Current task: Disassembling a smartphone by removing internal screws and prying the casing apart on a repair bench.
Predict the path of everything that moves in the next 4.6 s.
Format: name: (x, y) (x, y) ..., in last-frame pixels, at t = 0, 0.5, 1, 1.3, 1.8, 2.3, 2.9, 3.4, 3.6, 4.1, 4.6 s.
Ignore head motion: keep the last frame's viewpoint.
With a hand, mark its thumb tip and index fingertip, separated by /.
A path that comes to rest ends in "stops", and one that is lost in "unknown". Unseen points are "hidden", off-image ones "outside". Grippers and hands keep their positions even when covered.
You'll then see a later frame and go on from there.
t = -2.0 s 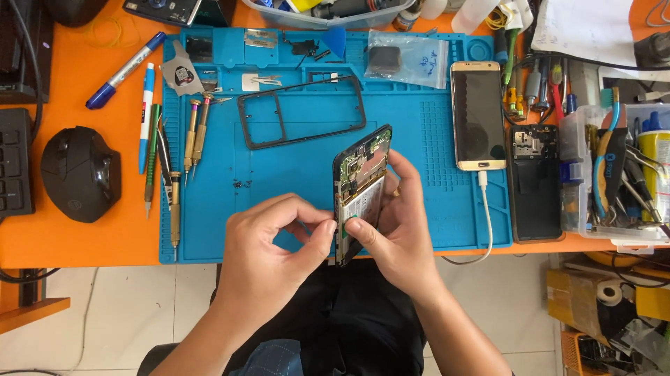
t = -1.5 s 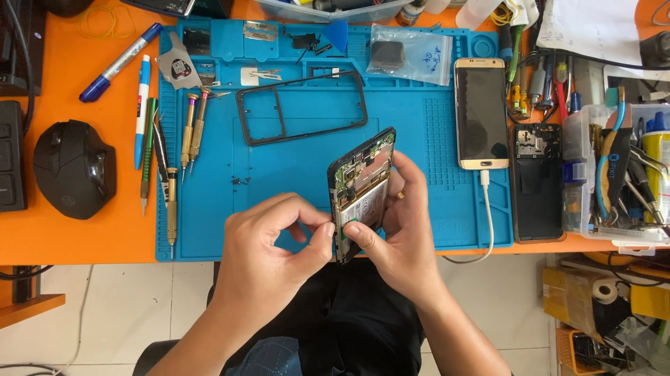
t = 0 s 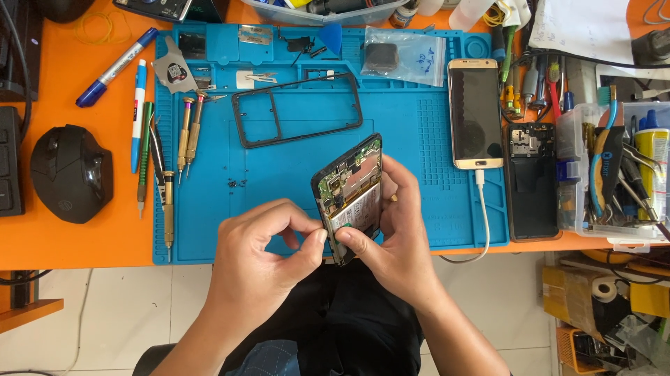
black Vivo smartphone with open back: (351, 196) (351, 197) (357, 196) (371, 199) (413, 212) (410, 214) (394, 189) (391, 198) (388, 196) (387, 202) (374, 218)
left hand: (324, 231)/(313, 247) (325, 230)/(314, 247) (337, 246)/(326, 239) (350, 252)/(345, 237) (385, 322)/(371, 268) (402, 307)/(395, 273) (395, 288)/(372, 265) (344, 317)/(345, 288) (345, 299)/(343, 277) (385, 322)/(394, 283) (352, 346)/(378, 264)
right hand: (343, 233)/(378, 159) (343, 233)/(378, 158) (348, 233)/(382, 157) (392, 187)/(361, 183) (403, 181)/(400, 201) (387, 189)/(358, 162) (432, 197)/(354, 152) (436, 185)/(342, 168) (433, 183)/(340, 167) (437, 188)/(336, 167) (431, 202)/(328, 191)

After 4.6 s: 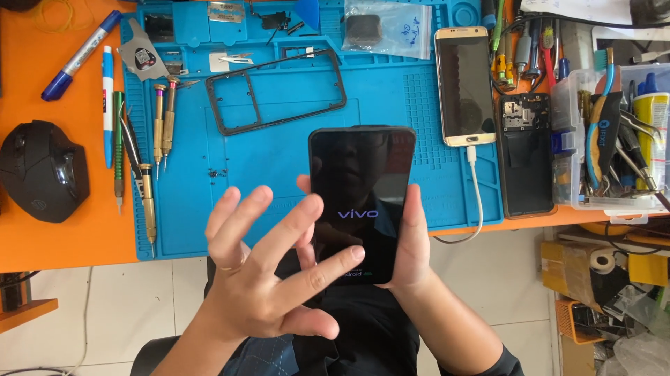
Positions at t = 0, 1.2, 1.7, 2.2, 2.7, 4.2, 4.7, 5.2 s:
black Vivo smartphone with open back: (359, 206) (310, 186) (318, 185) (318, 185) (318, 184) (318, 185) (319, 186) (322, 190)
black plastic phone frame: (275, 92) (275, 92) (274, 108) (319, 186) (320, 183) (319, 185) (321, 186) (324, 190)
left hand: (334, 342)/(362, 255) (229, 135)/(226, 115) (241, 159)/(227, 150) (280, 224)/(273, 215) (278, 231)/(265, 165) (276, 231)/(270, 162) (278, 229)/(271, 159) (255, 198)/(266, 169)
right hand: (417, 186)/(310, 180) (305, 228)/(298, 162) (394, 162)/(396, 138) (357, 215)/(358, 145) (359, 212)/(353, 142) (375, 208)/(379, 136) (366, 207)/(355, 141) (368, 207)/(368, 143)

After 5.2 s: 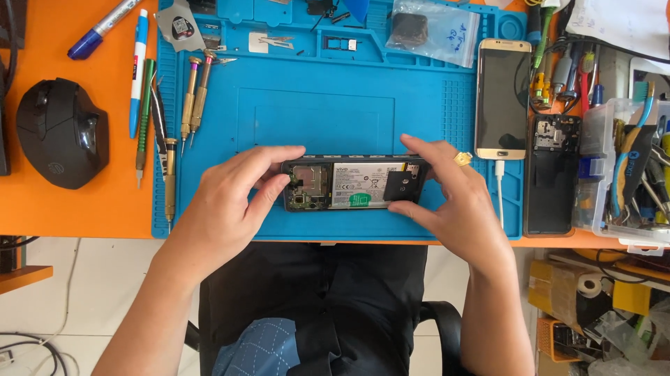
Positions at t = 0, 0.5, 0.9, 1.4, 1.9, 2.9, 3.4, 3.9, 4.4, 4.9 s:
black Vivo smartphone with open back: (354, 183) (357, 190) (364, 191) (364, 186) (426, 231) (448, 215) (392, 175) (399, 196) (382, 196) (378, 196)
black plastic phone frame: (354, 183) (357, 190) (364, 190) (363, 186) (429, 244) (451, 220) (395, 181) (397, 206) (383, 205) (378, 204)
left hand: (287, 183)/(301, 154) (289, 182)/(299, 159) (300, 186)/(311, 164) (311, 179)/(313, 158) (377, 259)/(382, 228) (408, 244)/(417, 198) (354, 184)/(365, 167) (366, 209)/(380, 190) (399, 234)/(399, 219) (397, 235)/(400, 215)
right hand: (393, 205)/(405, 141) (433, 171)/(425, 158) (439, 173)/(442, 161) (410, 192)/(403, 157) (472, 245)/(449, 225) (524, 219)/(486, 202) (455, 206)/(456, 142) (454, 236)/(440, 216) (433, 259)/(419, 230) (432, 261)/(415, 231)

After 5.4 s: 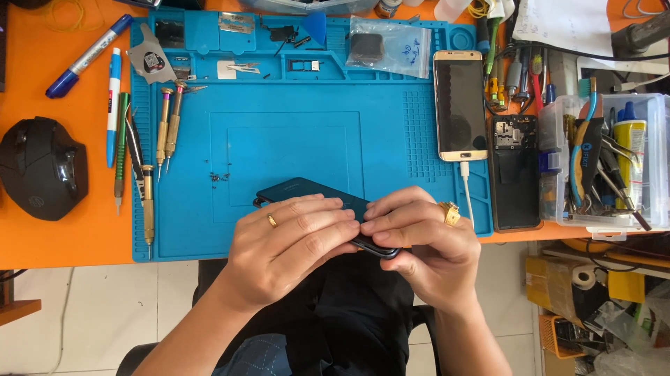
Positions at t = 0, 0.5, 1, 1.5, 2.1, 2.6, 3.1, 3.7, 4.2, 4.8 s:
black Vivo smartphone with open back: (335, 207) (331, 208) (359, 235) (350, 245) (355, 249) (300, 197) (348, 187) (318, 218) (298, 221) (295, 221)
black plastic phone frame: (337, 214) (333, 214) (361, 249) (352, 261) (359, 261) (300, 197) (348, 187) hidden hidden hidden
left hand: (360, 242)/(356, 226) (353, 238)/(350, 226) (316, 245)/(329, 229) (328, 295)/(336, 259) (341, 284)/(344, 253) (219, 205)/(235, 181) (250, 177)/(261, 151) (309, 253)/(307, 226) (285, 256)/(280, 240) (305, 267)/(303, 240)
right hand: (382, 268)/(377, 241) (374, 270)/(372, 239) (408, 281)/(377, 242) (388, 294)/(365, 258) (377, 276)/(375, 253) (366, 219)/(344, 191) (424, 193)/(420, 181) (337, 257)/(347, 218) (305, 263)/(313, 233) (325, 268)/(322, 239)

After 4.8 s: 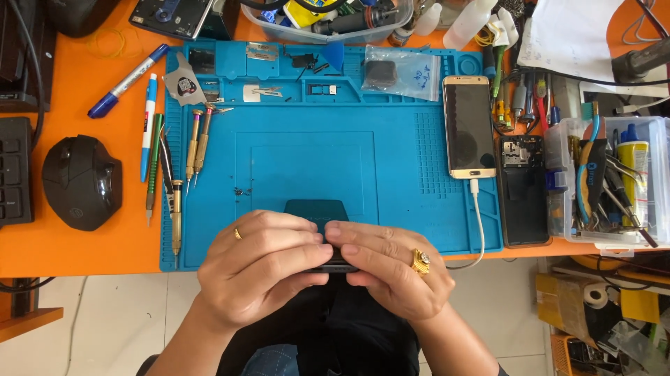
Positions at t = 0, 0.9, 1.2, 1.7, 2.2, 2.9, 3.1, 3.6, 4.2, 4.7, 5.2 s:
black Vivo smartphone with open back: (320, 232) (321, 235) (334, 238) (353, 225) (376, 223) (370, 225) (372, 230) (358, 230) (337, 234) (350, 197) (355, 217)
left hand: (330, 275)/(328, 250) (325, 290)/(322, 265) (331, 295)/(333, 256) (390, 268)/(388, 247) (388, 232)/(377, 217) (380, 239)/(376, 229) (368, 247)/(369, 226) (348, 246)/(351, 233) (325, 243)/(332, 228) (318, 214)/(329, 193) (339, 227)/(347, 212)
right hand: (348, 276)/(345, 249) (329, 287)/(328, 255) (364, 276)/(362, 257) (407, 269)/(396, 244) (419, 233)/(402, 217) (388, 236)/(386, 230) (391, 236)/(387, 231) (364, 236)/(365, 232) (341, 238)/(345, 223) (366, 217)/(383, 172) (357, 224)/(359, 211)

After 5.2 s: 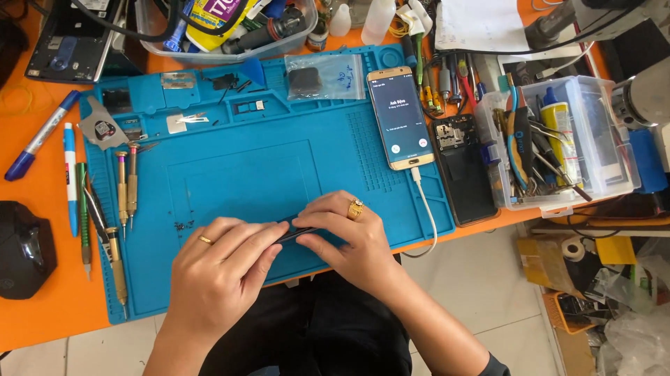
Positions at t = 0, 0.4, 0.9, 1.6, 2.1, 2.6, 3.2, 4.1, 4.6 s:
black Vivo smartphone with open back: (293, 230) (291, 230) (296, 223) (286, 232) (282, 230) (278, 232) (271, 237) (289, 226) (275, 235)
left hand: (278, 243)/(284, 226) (289, 250)/(286, 230) (294, 233)/(292, 230) (279, 256)/(277, 240) (270, 255)/(271, 240) (256, 255)/(262, 249) (242, 262)/(247, 244) (273, 239)/(283, 236) (321, 216)/(313, 241)
right hand: (296, 236)/(296, 223) (297, 237)/(296, 226) (303, 229)/(301, 226) (304, 245)/(303, 232) (323, 231)/(310, 224) (324, 226)/(311, 223) (308, 229)/(302, 225) (335, 224)/(321, 215) (340, 226)/(326, 215)

